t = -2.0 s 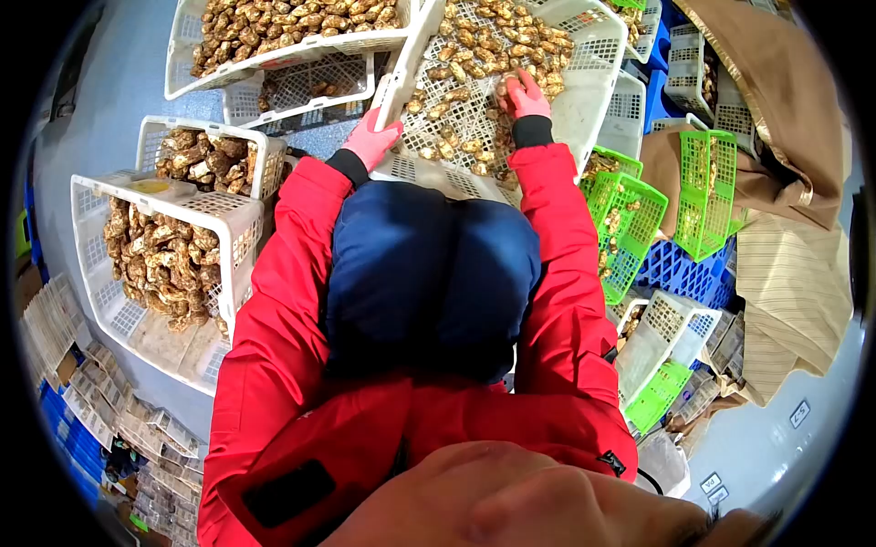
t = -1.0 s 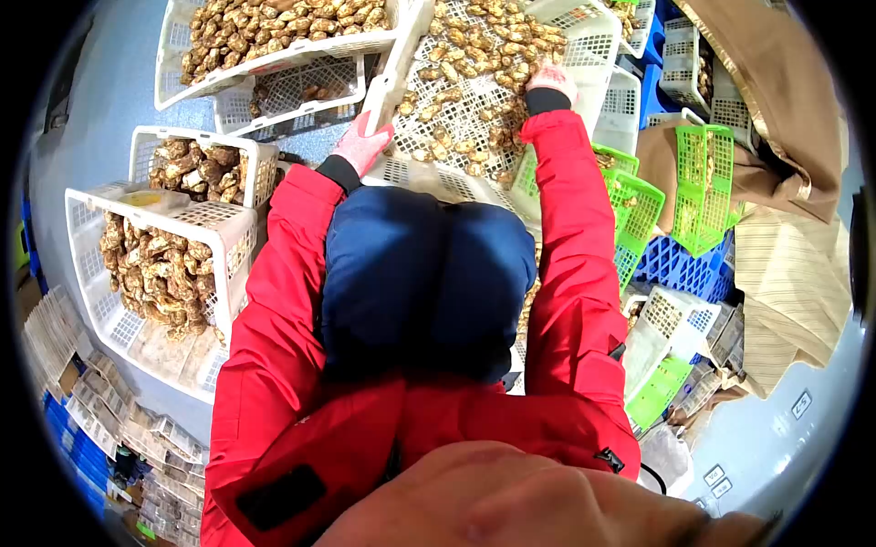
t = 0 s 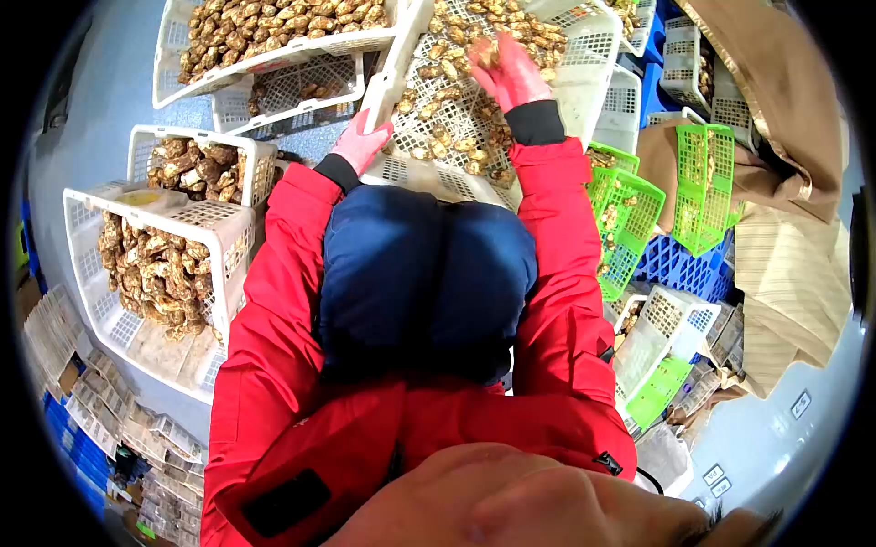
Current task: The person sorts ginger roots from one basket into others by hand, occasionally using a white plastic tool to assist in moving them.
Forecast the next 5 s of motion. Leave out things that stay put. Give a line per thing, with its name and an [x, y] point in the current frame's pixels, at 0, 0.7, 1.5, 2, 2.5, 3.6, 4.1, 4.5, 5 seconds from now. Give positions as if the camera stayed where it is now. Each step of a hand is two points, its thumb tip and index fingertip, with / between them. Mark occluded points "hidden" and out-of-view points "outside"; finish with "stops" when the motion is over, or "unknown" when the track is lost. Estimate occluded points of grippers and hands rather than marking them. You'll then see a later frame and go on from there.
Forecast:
right hand: [505, 47]/[491, 34] [476, 18]/outside [518, 43]/[526, 36] [494, 58]/[507, 40] [474, 32]/[493, 13] [503, 55]/[507, 46] [517, 41]/[522, 25] [530, 39]/[534, 34] [463, 52]/[465, 50]

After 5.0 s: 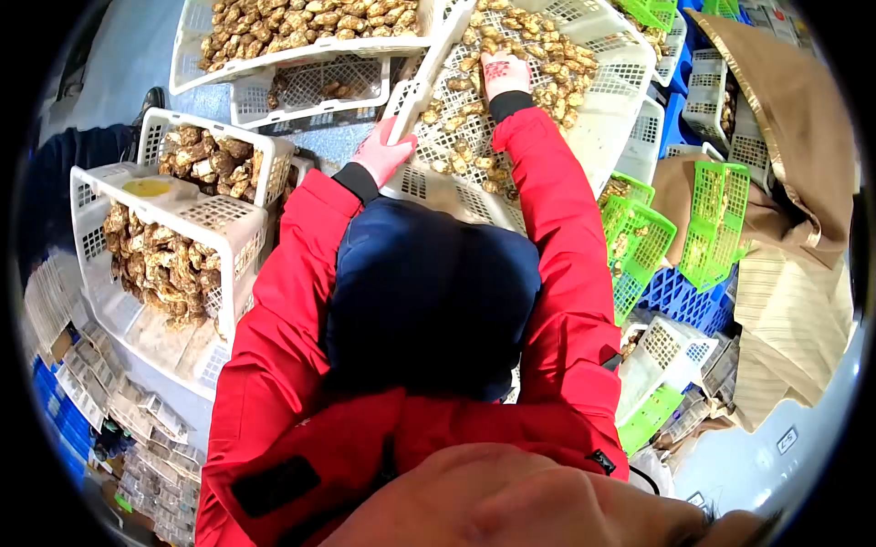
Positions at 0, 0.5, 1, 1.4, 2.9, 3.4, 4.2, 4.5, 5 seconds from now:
white perforated sorting basket: [517, 98] [515, 117] [512, 114] [514, 113] [513, 112] [516, 107] [531, 109] stops
long tan ginger piece: hidden hidden hidden hidden hidden hidden hidden [519, 133] [480, 118]
left hand: [414, 142]/[403, 121] [410, 141]/[408, 123] [409, 139]/[409, 121] [411, 139]/[409, 121] [408, 138]/[406, 119] [411, 138]/[404, 119] [423, 103]/[433, 88] [413, 87]/[431, 85] [470, 119]/[485, 114]
right hand: [492, 68]/[494, 66] [574, 237]/[579, 224] [495, 182]/[506, 174] [505, 163]/[507, 161] [547, 156]/[557, 153] [537, 147]/[526, 135] [547, 141]/[552, 141] [521, 145]/[531, 139] [510, 161]/[511, 133]

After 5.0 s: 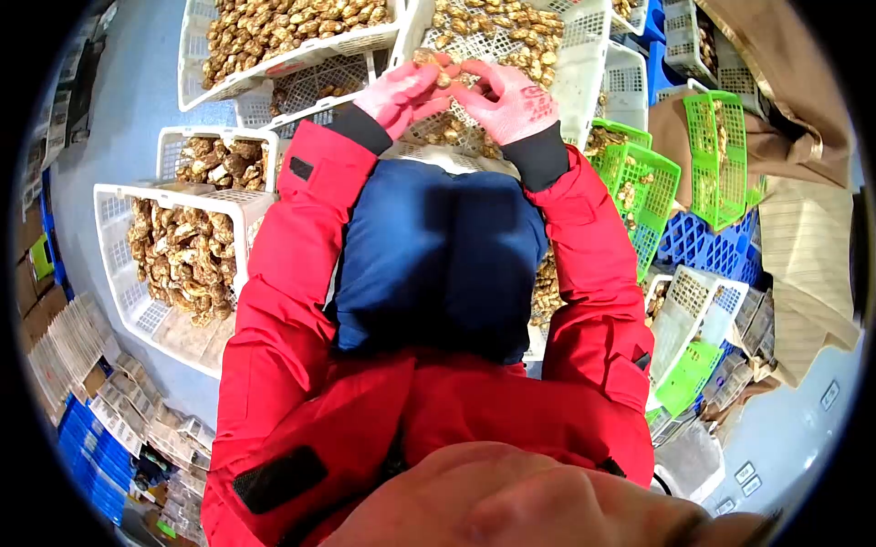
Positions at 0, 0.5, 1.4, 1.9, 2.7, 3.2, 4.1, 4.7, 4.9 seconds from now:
white perforated sorting basket: [495, 60] [495, 60] [495, 60] [495, 60] [505, 79] [611, 133] stops
long tan ginger piece: [438, 66] [505, 105] [534, 119] [586, 133] hidden hidden hidden hidden hidden
long tan ginger piece: hidden hidden hidden hidden hidden [552, 111] [538, 109] [521, 116] [528, 121]
left hand: [429, 67]/[446, 65] [504, 118]/[495, 88] [476, 57]/[533, 59] [475, 67]/[502, 76] [401, 110]/[389, 69] [431, 73]/[436, 62] [478, 62]/[501, 54] [456, 48]/[512, 49] [469, 50]/[520, 54]
right hand: [468, 92]/[468, 72] [528, 105]/[525, 83] [563, 107]/[543, 90] [607, 147]/[601, 125] [516, 83]/[525, 81] [566, 112]/[549, 87] [550, 122]/[551, 95] [557, 117]/[537, 96] [574, 122]/[541, 99]

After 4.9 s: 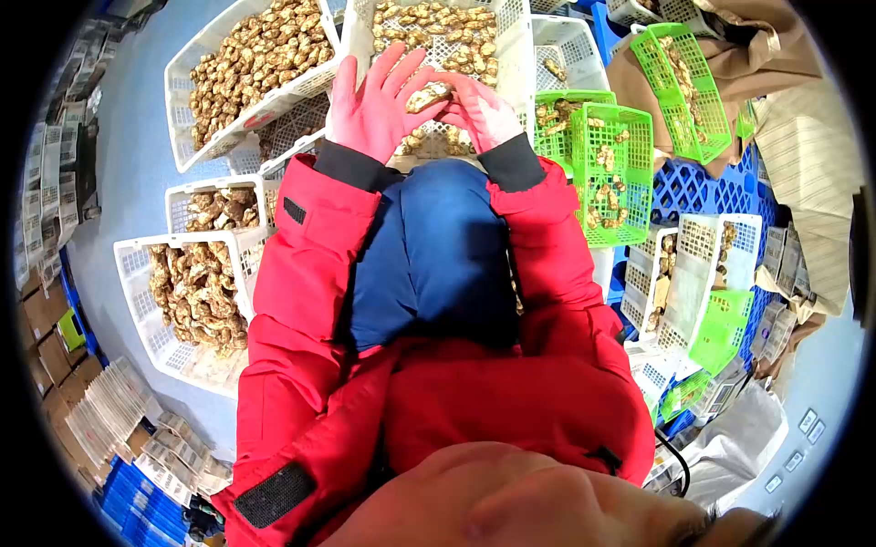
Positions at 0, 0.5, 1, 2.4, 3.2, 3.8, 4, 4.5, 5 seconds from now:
white perforated sorting basket: [437, 57] [437, 57] [403, 69] [428, 85] [436, 80] [431, 67] stops
long tan ginger piece: [427, 97] [609, 143] hidden hidden hidden hidden hidden hidden hidden
small pale ginger piece: hidden hidden hidden [551, 139] [453, 83] hidden hidden hidden hidden
left hand: [347, 59]/[406, 47] [329, 100]/[325, 96] [354, 131]/[345, 114] [353, 133]/[348, 115] [360, 140]/[361, 137] [307, 100]/[324, 90] [329, 113]/[330, 102] [337, 126]/[323, 119] [338, 132]/[323, 123]
right hand: [467, 84]/[439, 77] [608, 151]/[595, 140] [437, 81]/[448, 66] [543, 140]/[544, 120] [445, 88]/[441, 72] [631, 335]/[640, 336] [639, 335]/[648, 334] [610, 212]/[610, 195] [592, 180]/[586, 167]

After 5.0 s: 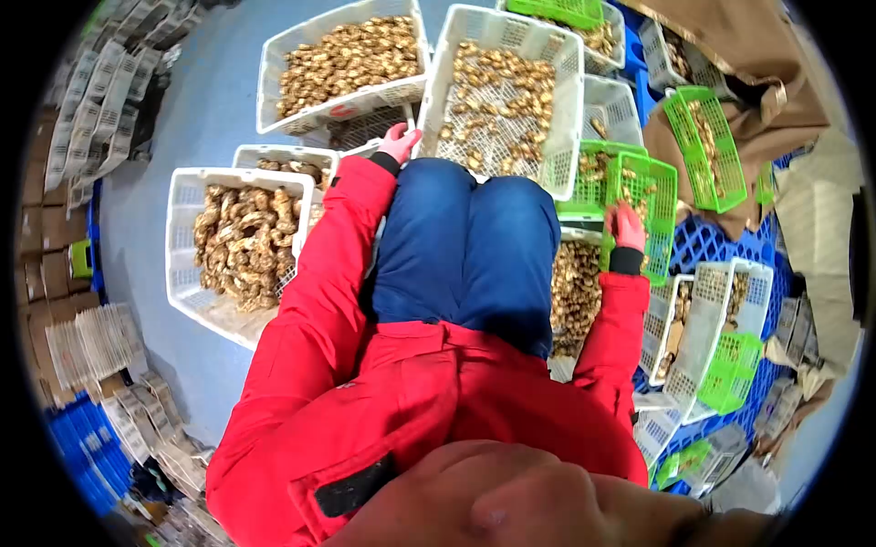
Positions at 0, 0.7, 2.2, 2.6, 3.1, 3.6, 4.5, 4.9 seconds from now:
small knobby ginger piece: hidden hidden hidden hidden [492, 98] [510, 98] hidden hidden
left hand: [420, 130]/[405, 124] [427, 153]/[421, 139] stops
right hand: [621, 207]/[617, 199] [505, 114]/[509, 107] [499, 84]/[496, 79] [487, 108]/[486, 95] [497, 101]/[497, 88] [513, 104]/[516, 93] [516, 75]/[508, 69] [491, 44]/[493, 36]

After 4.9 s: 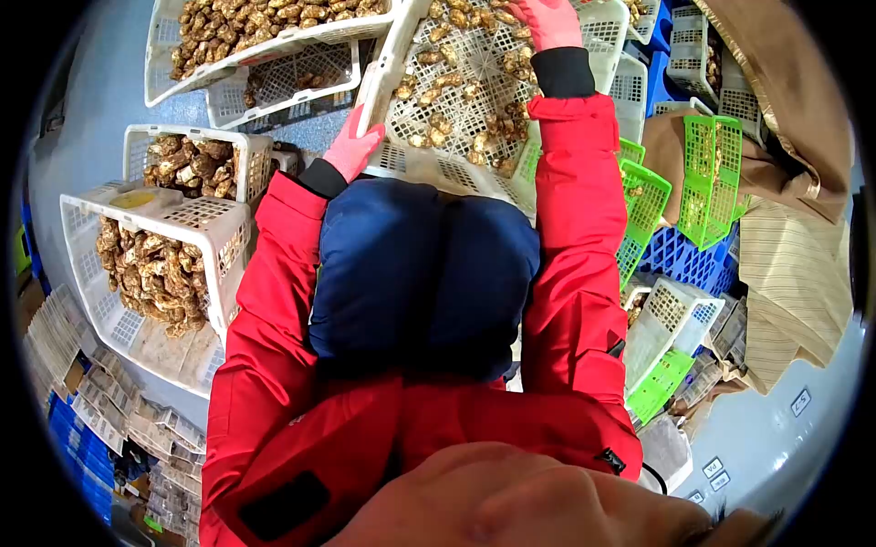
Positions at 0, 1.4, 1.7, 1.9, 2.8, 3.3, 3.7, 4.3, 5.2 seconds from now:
white perforated sorting basket: [490, 82] [487, 77] [488, 68] [482, 63] [494, 69] [491, 70] stops
right hand: outside [512, 44]/[529, 52] [517, 56]/[535, 51] [509, 53]/[526, 51] [511, 61]/[507, 37] [521, 52]/[541, 49] [528, 75]/[533, 65] [511, 73]/[502, 46] [530, 56]/[534, 52]

